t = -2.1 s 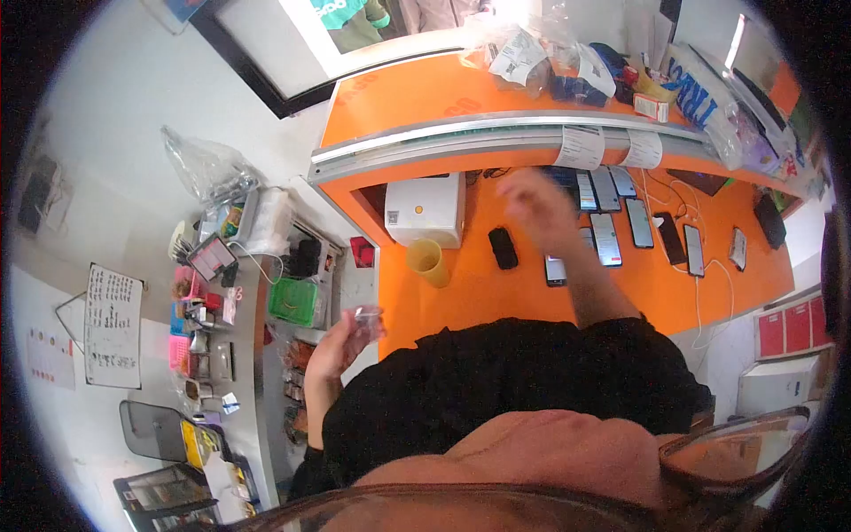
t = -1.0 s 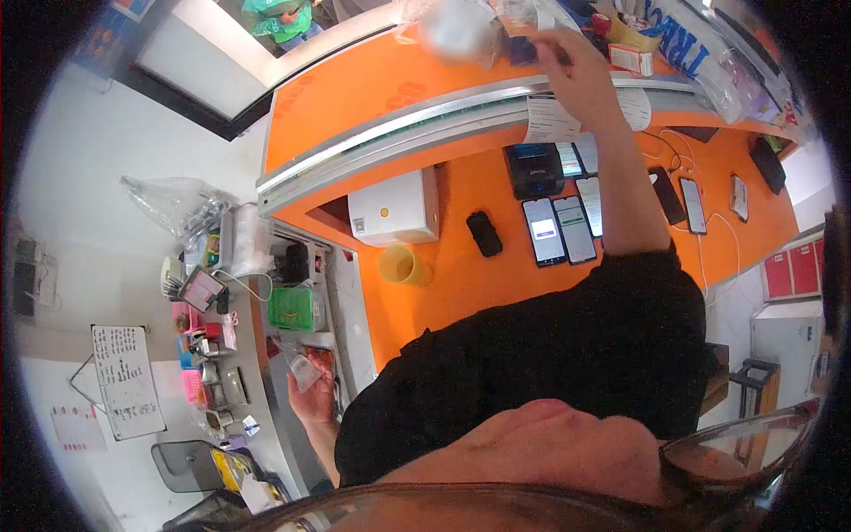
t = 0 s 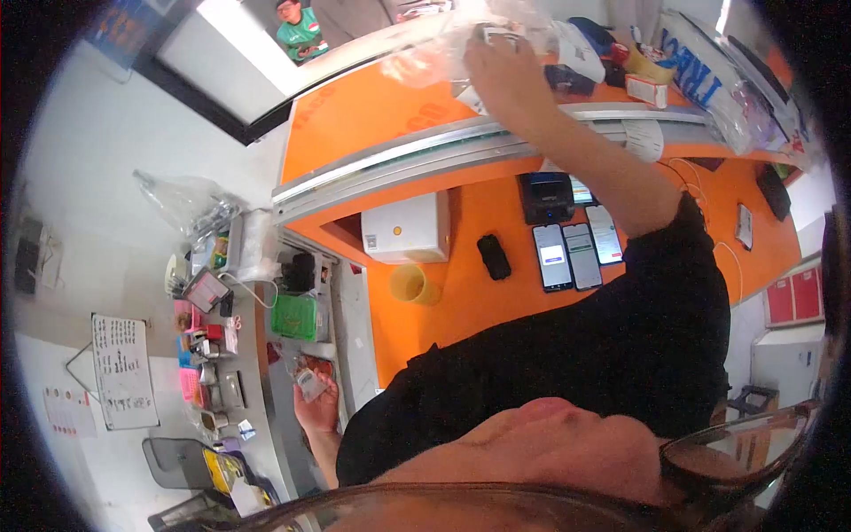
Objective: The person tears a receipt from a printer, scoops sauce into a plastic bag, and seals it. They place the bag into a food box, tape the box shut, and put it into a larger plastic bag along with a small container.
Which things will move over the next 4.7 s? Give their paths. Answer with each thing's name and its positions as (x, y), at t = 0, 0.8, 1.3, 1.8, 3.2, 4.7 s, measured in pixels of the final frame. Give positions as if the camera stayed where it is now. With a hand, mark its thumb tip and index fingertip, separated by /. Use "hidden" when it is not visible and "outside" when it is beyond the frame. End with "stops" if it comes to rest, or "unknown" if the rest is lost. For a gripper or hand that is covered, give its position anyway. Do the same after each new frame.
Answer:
clear takeaway bag with receipt: (459, 69) (460, 68) (486, 57) stops
clear takeaway bag with dark box: (572, 60) (572, 60) (572, 60) (571, 71) (580, 67) (571, 32)
right hand: (481, 72)/(475, 58) (476, 70)/(478, 44) (595, 137)/(593, 122) (555, 19)/(555, 17) (561, 64)/(560, 41) outside

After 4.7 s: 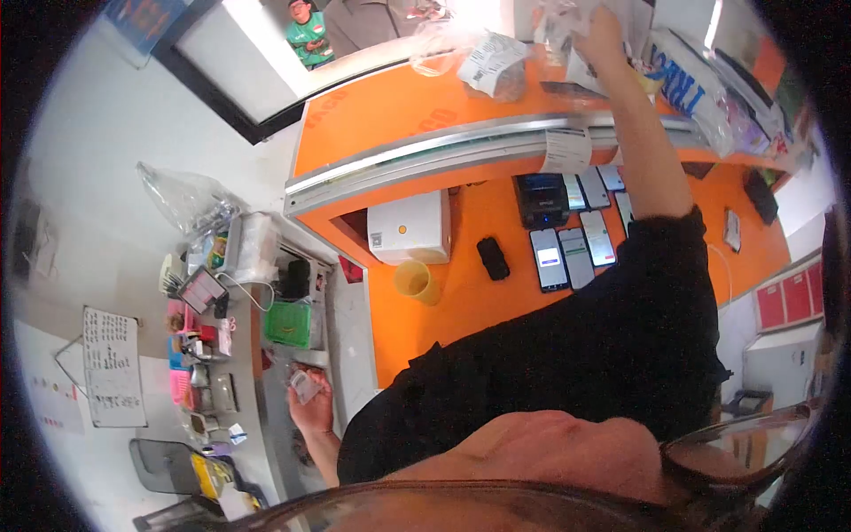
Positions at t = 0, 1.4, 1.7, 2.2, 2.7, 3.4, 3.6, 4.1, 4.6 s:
small clear zip bag: (303, 386) (269, 422) (234, 453) (220, 484) (205, 438) (209, 438) (211, 441) stops
small steel sauce pan: hidden hidden hidden (175, 457) (176, 427) (204, 424) stops
left hand: (290, 386)/(302, 372) (255, 428)/(267, 411) (224, 463)/(233, 439) (211, 485)/(219, 476) (200, 445)/(208, 435) (204, 443)/(207, 433) (205, 446)/(210, 436) stops
right hand: (565, 16)/outside (508, 68)/(496, 57) (451, 86)/(445, 71) (204, 404)/(207, 401) (198, 428)/(193, 428) (192, 417)/(199, 417) (196, 422)/(202, 422) stops

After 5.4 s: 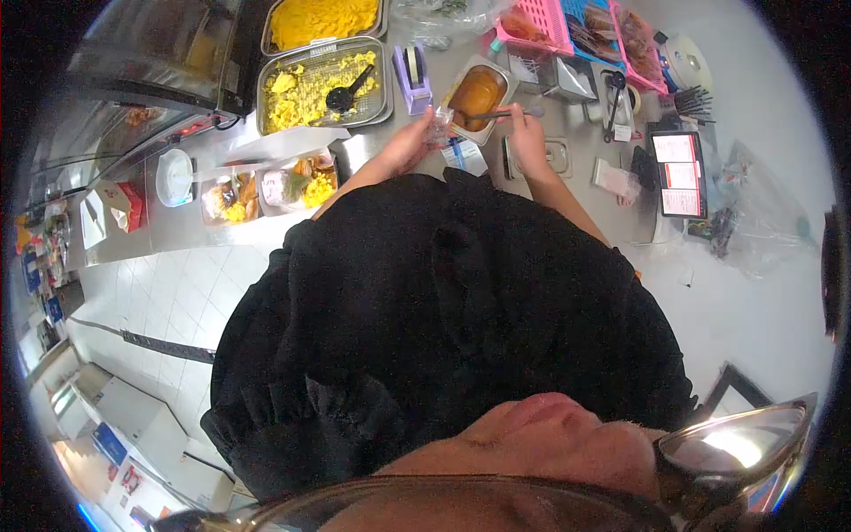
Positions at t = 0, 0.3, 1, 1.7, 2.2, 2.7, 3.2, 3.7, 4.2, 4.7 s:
small clear zip bag: (440, 126) (432, 123) (453, 96) (475, 96) (469, 89) (467, 90) (476, 85) (480, 94) (476, 103) (475, 98)
long sauce spoon: (489, 116) (496, 114) (523, 87) (526, 76) (512, 65) (518, 85) (504, 65) stops
left hand: (428, 108)/(450, 122) (427, 108)/(441, 125) (465, 105)/(456, 87) (484, 106)/(475, 83) (482, 99)/(468, 81) (474, 101)/(462, 85) (487, 96)/(476, 80) (473, 82)/(484, 91) (466, 96)/(474, 102) (472, 95)/(472, 96)
right hand: (516, 106)/(499, 113) (534, 108)/(515, 110) (569, 84)/(553, 84) (554, 56)/(540, 70) (518, 52)/(520, 59) (557, 82)/(541, 82) (502, 100)/(487, 96) (503, 98)/(492, 96) (501, 101)/(489, 101) (494, 101)/(491, 96)

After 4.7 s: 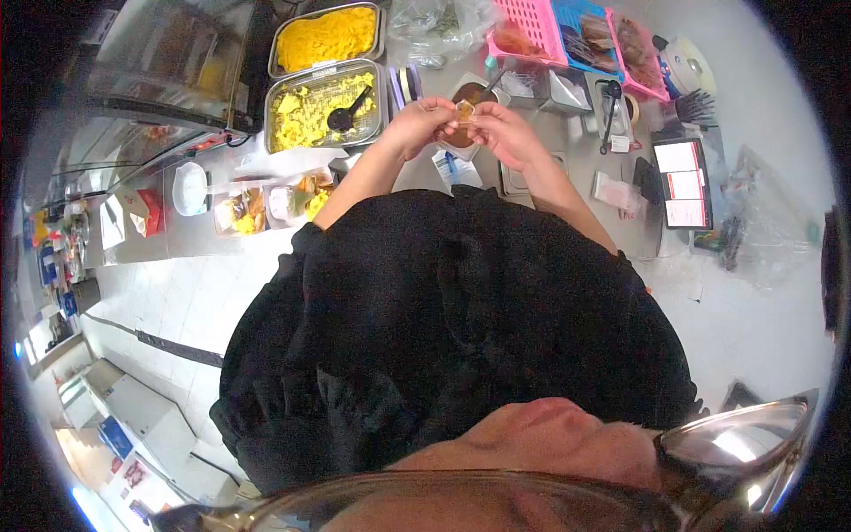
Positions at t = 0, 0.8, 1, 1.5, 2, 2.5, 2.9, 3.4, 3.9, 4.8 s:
small clear zip bag: (463, 116) (455, 124) (460, 146) (496, 172) (518, 230) (458, 217) (408, 172) stops
steel pan lid: (525, 177) (525, 177) (525, 177) (525, 177) (525, 177) (531, 175) (529, 176) (455, 122) (470, 79) (470, 79)
orange Mang Katsu food box: (300, 198) (300, 198) (300, 198) (300, 198) (300, 198) (300, 198) (300, 198) (300, 198) (309, 199) (359, 194)
left hand: (455, 112)/(455, 114) (446, 128)/(434, 123) (448, 146)/(438, 136) (491, 198)/(482, 190) (527, 248)/(522, 243) (455, 226)/(457, 220) (424, 231)/(413, 213) (343, 262)/(330, 247) (251, 190)/(238, 173) (312, 199)/(313, 204)
right hand: (475, 117)/(473, 113) (469, 127)/(471, 118) (480, 142)/(475, 134) (533, 194)/(530, 193) (539, 241)/(540, 238) (534, 191)/(537, 186) (541, 182)/(537, 171) (470, 106)/(456, 100) (335, 207)/(350, 207) (368, 182)/(372, 192)

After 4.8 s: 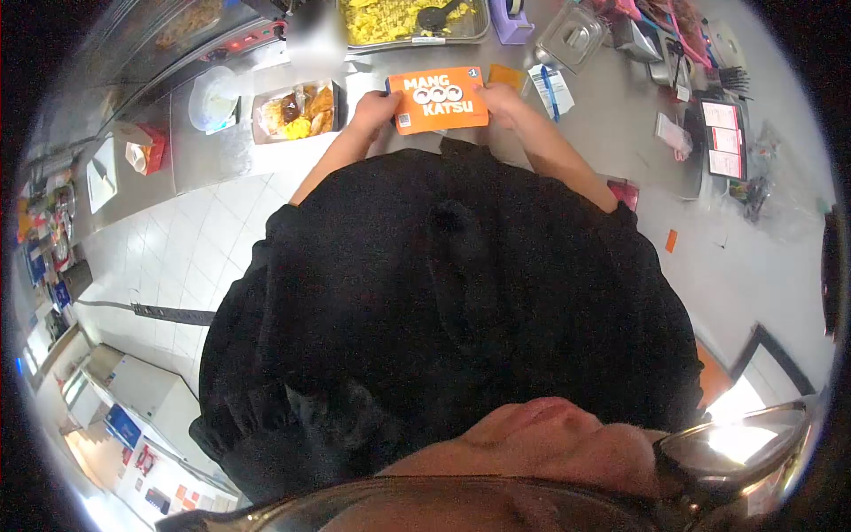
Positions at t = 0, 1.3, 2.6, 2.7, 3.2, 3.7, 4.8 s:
orange Mang Katsu food box: (437, 101) (447, 105) (440, 91) (441, 90) (442, 96) (442, 106) (619, 124)
orange Mang Katsu food box: (295, 114) (295, 114) (295, 114) (295, 114) (295, 114) (302, 113) (420, 111)
left hand: (398, 95)/(391, 104) (438, 132)/(450, 94) (456, 117)/(437, 83) (456, 118)/(436, 84) (439, 131)/(446, 96) (258, 114)/(247, 112) (388, 112)/(378, 112)
right hand: (471, 82)/(468, 95) (497, 101)/(503, 83) (529, 43)/(522, 46) (513, 77)/(507, 80) (462, 121)/(474, 110) (466, 133)/(450, 84) (448, 98)/(455, 103)

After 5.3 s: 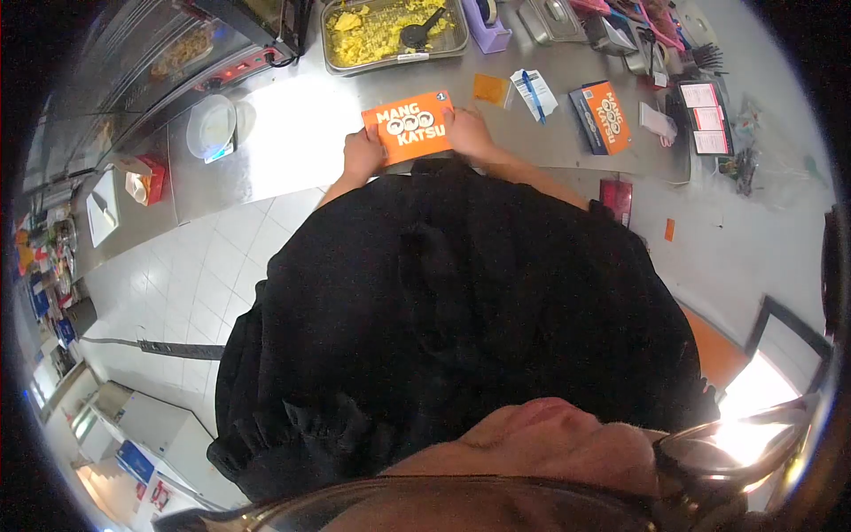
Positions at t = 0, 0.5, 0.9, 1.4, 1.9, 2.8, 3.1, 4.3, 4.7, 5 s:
orange Mang Katsu food box: (408, 128) (414, 122) (415, 117) (421, 113) (420, 105) (423, 112) (419, 106) (429, 111) stops
white paper receipt: (535, 94) (535, 94) (535, 94) (535, 94) (535, 94) (547, 71) (442, 115) (425, 118) stops
left hand: (376, 127)/(367, 130) (410, 153)/(416, 114) (424, 145)/(413, 110) (433, 138)/(415, 106) (440, 128)/(414, 98) (447, 124)/(434, 94) (433, 118)/(409, 96) (418, 130)/(406, 110) stops
right hand: (444, 112)/(451, 111) (439, 147)/(419, 118) (487, 54)/(489, 48) (504, 47)/(498, 49) (443, 124)/(443, 133) (540, 82)/(545, 76) (468, 81)/(473, 74) (513, 26)/(514, 30) (504, 46)/(514, 47) (499, 61)/(503, 58)

